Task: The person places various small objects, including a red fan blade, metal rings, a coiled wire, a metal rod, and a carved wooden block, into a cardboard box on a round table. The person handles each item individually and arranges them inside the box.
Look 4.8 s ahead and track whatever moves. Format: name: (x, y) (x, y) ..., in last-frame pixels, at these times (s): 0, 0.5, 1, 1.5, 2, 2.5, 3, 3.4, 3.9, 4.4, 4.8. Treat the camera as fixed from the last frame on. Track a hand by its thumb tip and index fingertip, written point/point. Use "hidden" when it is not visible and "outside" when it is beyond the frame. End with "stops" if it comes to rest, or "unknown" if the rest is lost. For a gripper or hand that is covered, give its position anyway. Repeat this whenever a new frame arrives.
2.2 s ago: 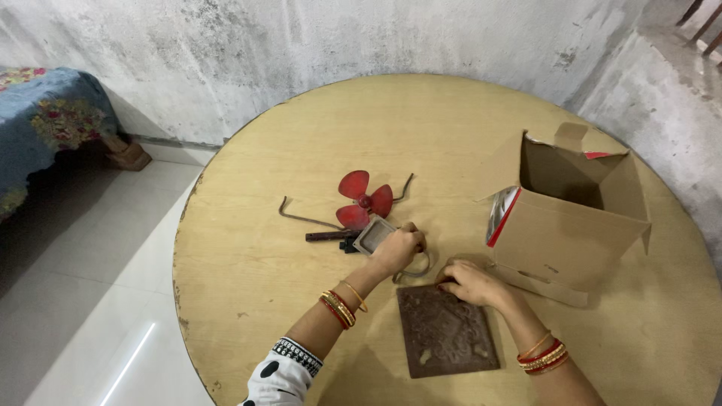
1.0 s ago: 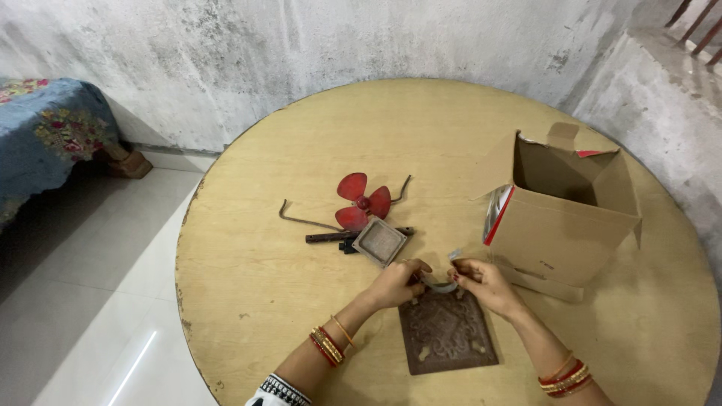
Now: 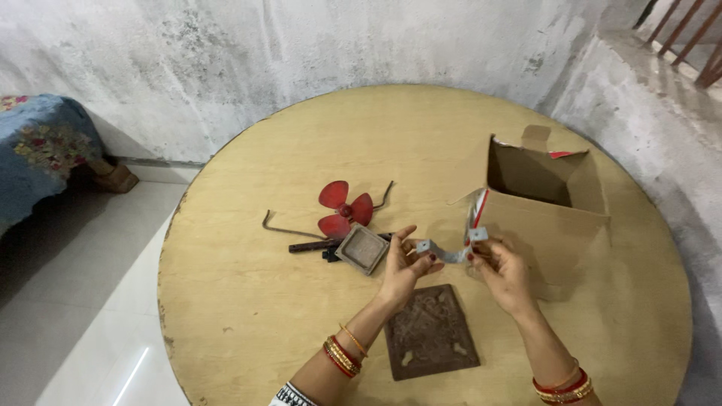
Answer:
curved gray metal bracket: (451, 255) (514, 197) hidden hidden hidden hidden hidden hidden hidden hidden hidden
small square gray metal tray: (362, 249) (362, 249) (362, 249) (362, 249) (362, 249) (363, 247) (394, 257) (387, 259) (390, 262) (396, 257) (396, 257)
black forked plastic piece: (331, 255) (331, 255) (331, 255) (331, 255) (331, 255) (340, 254) (349, 252) (347, 254) (358, 257) (396, 243) (448, 222)
left hand: (430, 260)/(415, 227) (489, 197)/(487, 187) (507, 209)/(511, 182) (508, 227)/(509, 196) (399, 225)/(381, 209) (349, 244)/(339, 231) (341, 250)/(343, 238) (338, 260)/(337, 244) (354, 264)/(351, 250) (390, 255)/(389, 230) (439, 231)/(425, 201)
right hand: (475, 258)/(472, 242) (530, 202)/(537, 199) (535, 200)/(547, 182) (533, 208)/(542, 196) (432, 223)/(430, 211) (382, 243)/(381, 235) (419, 250)/(414, 235) (399, 244)/(401, 231) (398, 250)/(395, 238) (419, 240)/(416, 229) (478, 228)/(473, 218)

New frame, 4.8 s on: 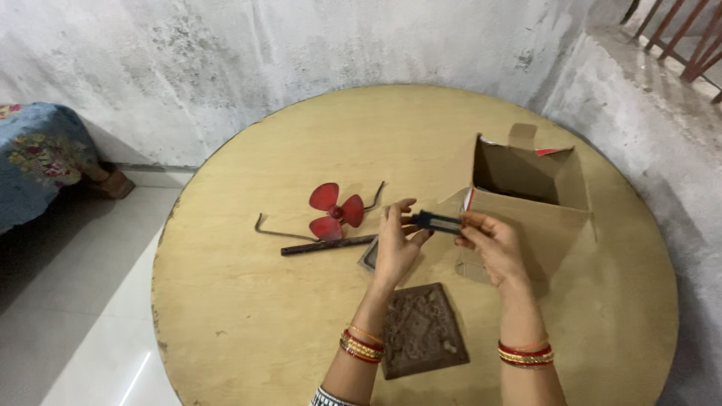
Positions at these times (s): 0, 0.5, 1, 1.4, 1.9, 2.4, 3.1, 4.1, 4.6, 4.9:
small square gray metal tray: (373, 256) (373, 256) (373, 256) (373, 256) (379, 261) (382, 263) (400, 243) (511, 179) hidden hidden
left hand: (427, 231)/(413, 202) (492, 207)/(490, 174) (439, 223)/(434, 198) (354, 248)/(352, 226) (363, 263)/(362, 254) (363, 261)/(367, 256) (374, 241)/(381, 232) (471, 181)/(451, 157) (482, 187)/(462, 157) (460, 206)/(444, 173)
right hand: (466, 228)/(462, 219) (538, 209)/(539, 195) (464, 220)/(461, 206) (413, 243)/(409, 234) (410, 254)/(410, 247) (417, 253)/(414, 248) (446, 236)/(443, 227) (554, 203)/(561, 191) (545, 205)/(555, 184) (518, 209)/(524, 189)

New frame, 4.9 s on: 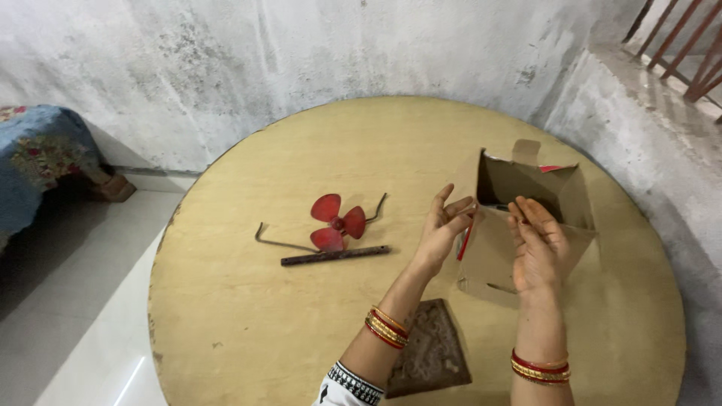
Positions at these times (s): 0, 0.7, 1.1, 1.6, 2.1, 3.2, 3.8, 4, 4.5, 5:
red three-blade fan: (338, 223) (338, 223) (336, 222) (341, 224) (354, 231) (379, 243) (363, 229) stops
thin bent metal rod: (311, 249) (311, 249) (311, 249) (311, 249) (312, 250) (366, 276) (367, 274) (371, 274) (372, 275) (368, 258)
straight dark rusty pipe: (335, 256) (335, 256) (335, 256) (335, 256) (348, 262) (353, 290) (352, 296) stops
left hand: (466, 217)/(450, 184) (365, 234)/(361, 218) (325, 237)/(313, 224) (332, 244)/(318, 227) (344, 250)/(333, 231) (353, 262)/(327, 243) (359, 277)/(360, 268) (362, 278)/(364, 276) (365, 280)/(368, 275) (364, 265)/(364, 264)
right hand: (524, 221)/(530, 202) (416, 238)/(412, 228) (372, 238)/(369, 229) (371, 233)/(375, 211) (386, 238)/(390, 221) (415, 248)/(413, 246) (395, 251)/(393, 242) (399, 259)/(392, 247) (389, 267)/(384, 263) (384, 255)/(379, 250)

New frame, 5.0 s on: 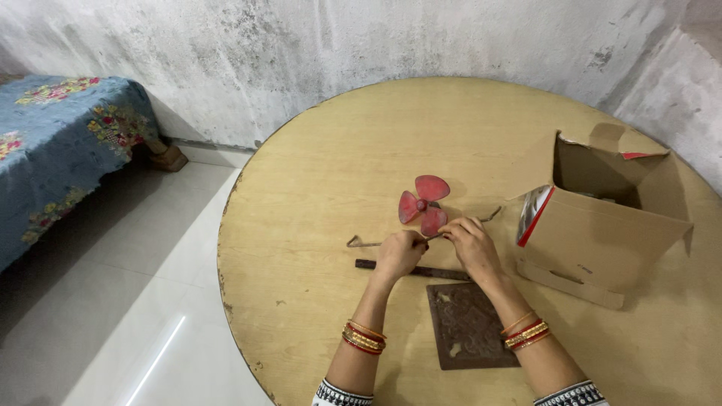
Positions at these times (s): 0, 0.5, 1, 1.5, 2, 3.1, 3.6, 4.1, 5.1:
thin bent metal rod: (432, 237) (433, 229) (467, 215) (557, 185) (550, 185) (552, 190) stops
left hand: (425, 244)/(424, 244) (420, 233)/(419, 235) (456, 218)/(458, 215) (544, 198)/(549, 180) (608, 194)/(615, 176) (591, 202)/(591, 194) (595, 208)/(607, 185) (517, 236)/(525, 215) (424, 275)/(427, 269)
right hand: (448, 236)/(443, 230) (453, 226)/(445, 217) (487, 210)/(484, 201) (575, 189)/(571, 178) (615, 180)/(617, 168) (626, 184)/(638, 168) (635, 182)/(642, 166) (551, 223)/(545, 212) (456, 285)/(451, 270)

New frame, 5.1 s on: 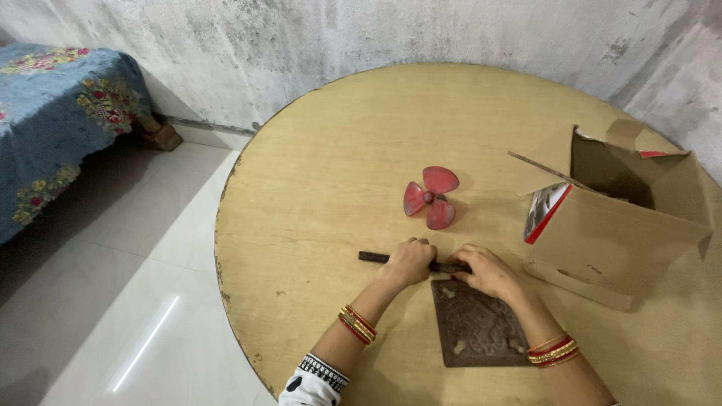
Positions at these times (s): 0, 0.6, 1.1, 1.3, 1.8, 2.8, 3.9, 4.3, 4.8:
straight dark rusty pipe: (421, 264) (427, 263) (461, 253) (468, 256) (483, 264) (592, 220) (624, 189) (641, 178) (629, 183)
left hand: (423, 265)/(427, 259) (434, 268)/(436, 256) (455, 253)/(461, 245) (462, 259)/(467, 250) (472, 276)/(476, 256) (535, 261)/(536, 225) (599, 217)/(596, 202) (620, 203)/(612, 191) (621, 184)/(616, 179)
right hand: (455, 277)/(451, 261) (474, 271)/(465, 256) (495, 244)/(524, 213) (498, 248)/(511, 224) (520, 244)/(529, 231) (583, 220)/(578, 210) (607, 212)/(611, 195) (616, 203)/(623, 185) (612, 189)/(624, 170)

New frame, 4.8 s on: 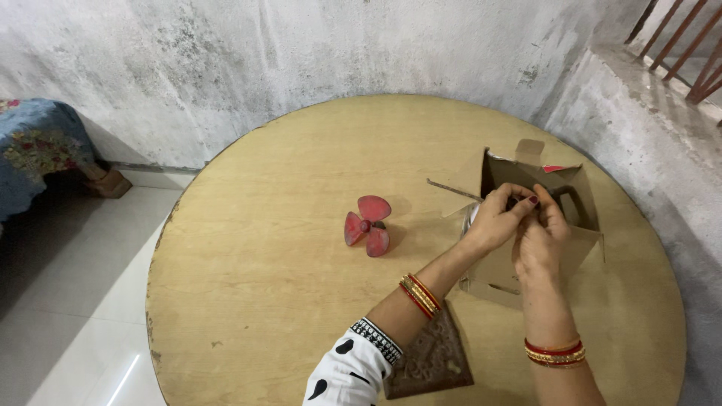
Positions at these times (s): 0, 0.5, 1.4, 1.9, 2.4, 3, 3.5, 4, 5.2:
red three-blade fan: (365, 226) (365, 226) (365, 226) (365, 226) (365, 226) (367, 227) (366, 227) (369, 225) (403, 249)
left hand: (531, 201)/(528, 196) (523, 209)/(516, 191) (458, 244)/(454, 226) (395, 249)/(387, 235) (365, 246)/(352, 235) (367, 230)/(346, 222) (365, 233)/(346, 218) (369, 224)/(348, 210) (387, 242)/(379, 224)
right hand: (528, 205)/(535, 187) (527, 209)/(537, 186) (472, 234)/(482, 216) (421, 255)/(427, 235) (402, 253)/(407, 237) (392, 252)/(394, 236) (386, 258)/(387, 242) (386, 255)/(387, 241) (411, 277)/(413, 255)

